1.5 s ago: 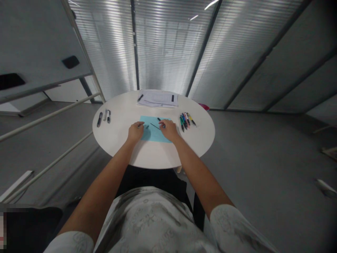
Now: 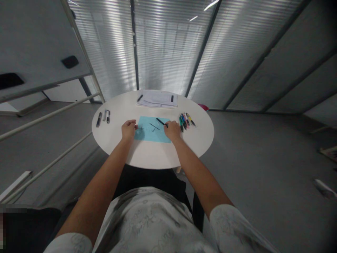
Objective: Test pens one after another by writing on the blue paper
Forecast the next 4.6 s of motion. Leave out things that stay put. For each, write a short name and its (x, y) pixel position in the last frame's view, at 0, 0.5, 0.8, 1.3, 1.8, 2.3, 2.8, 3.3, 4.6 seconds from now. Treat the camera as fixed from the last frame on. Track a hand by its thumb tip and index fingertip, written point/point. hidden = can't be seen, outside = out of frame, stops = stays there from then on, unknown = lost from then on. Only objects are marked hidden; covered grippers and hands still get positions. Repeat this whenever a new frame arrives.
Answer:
black pen barrel: (162, 122) (165, 115) (162, 112) (154, 124) (154, 122) (154, 121) (154, 123) (149, 124) (150, 126)
left hand: (135, 123)/(135, 121) (135, 124)/(136, 122) (135, 124)/(136, 122) (136, 124)/(137, 122) (136, 125)/(138, 123) (146, 126)/(146, 123) (148, 127)/(148, 128) (144, 124)/(145, 123) (144, 124)/(144, 121)
right hand: (166, 125)/(166, 124) (169, 121)/(169, 115) (164, 118)/(163, 114) (156, 123)/(156, 122) (159, 122)/(155, 120) (146, 124)/(147, 123) (149, 123)/(149, 124) (149, 124)/(149, 122) (150, 125)/(150, 126)

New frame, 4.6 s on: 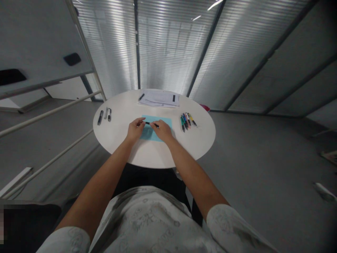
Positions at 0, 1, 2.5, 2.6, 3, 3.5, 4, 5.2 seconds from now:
black pen barrel: (152, 124) (152, 123) (155, 124) (154, 124) (158, 124) (155, 118) (151, 123) (152, 124)
thin pen ink refill: (157, 122) (157, 122) (157, 122) (157, 122) (157, 122) (149, 119) (141, 117) (137, 115)
right hand: (151, 123)/(151, 125) (152, 123)/(152, 127) (158, 126)/(158, 125) (158, 126)/(157, 125) (162, 126)/(160, 125) (158, 120)/(156, 119) (149, 124)/(149, 123) (150, 124)/(151, 125)

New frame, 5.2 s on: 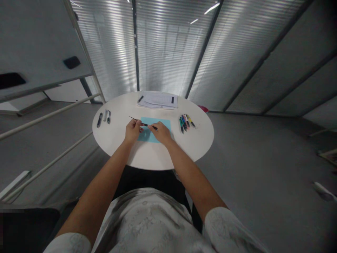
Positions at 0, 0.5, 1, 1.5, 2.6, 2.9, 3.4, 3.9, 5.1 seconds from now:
black pen barrel: (151, 126) (151, 126) (151, 126) (151, 126) (149, 127) (150, 131) (153, 126) (157, 124) (151, 125)
thin pen ink refill: (135, 119) (142, 123) (143, 123) hidden hidden hidden hidden hidden hidden
left hand: (140, 120)/(141, 123) (142, 121)/(144, 123) (143, 122)/(144, 124) (143, 122)/(143, 126) (146, 133)/(149, 131) (146, 133)/(149, 131) (144, 131)/(147, 128) (137, 129)/(141, 124) (146, 127)/(146, 128)
right hand: (149, 126)/(150, 128) (149, 125)/(150, 128) (149, 125)/(150, 128) (149, 126)/(149, 127) (148, 131)/(149, 128) (151, 132)/(149, 130) (154, 128)/(153, 128) (159, 125)/(157, 125) (150, 126)/(149, 126)

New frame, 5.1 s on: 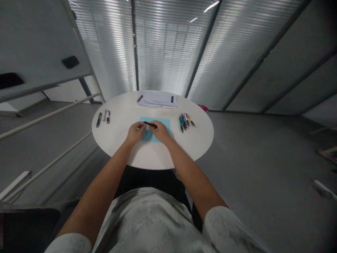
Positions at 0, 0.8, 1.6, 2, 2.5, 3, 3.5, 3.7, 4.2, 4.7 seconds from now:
left hand: (145, 126)/(146, 127) (141, 122)/(139, 123) (141, 122)/(139, 123) (141, 122)/(140, 123) (144, 124)/(144, 125) (144, 125)/(144, 124) (140, 131)/(140, 129) (142, 131)/(142, 129) (143, 128)/(143, 127) (143, 124)/(144, 123)

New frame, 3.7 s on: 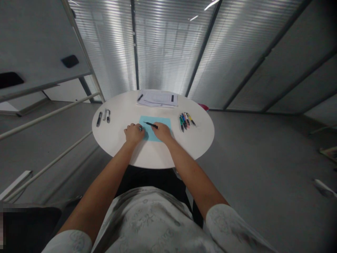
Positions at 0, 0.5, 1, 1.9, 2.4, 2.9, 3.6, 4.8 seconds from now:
left hand: (143, 130)/(143, 128) (143, 127)/(144, 126) (143, 124)/(144, 123) (144, 124)/(144, 123) (144, 123)/(144, 125) (144, 123)/(144, 125) (147, 126)/(146, 126) (146, 126)/(146, 125)

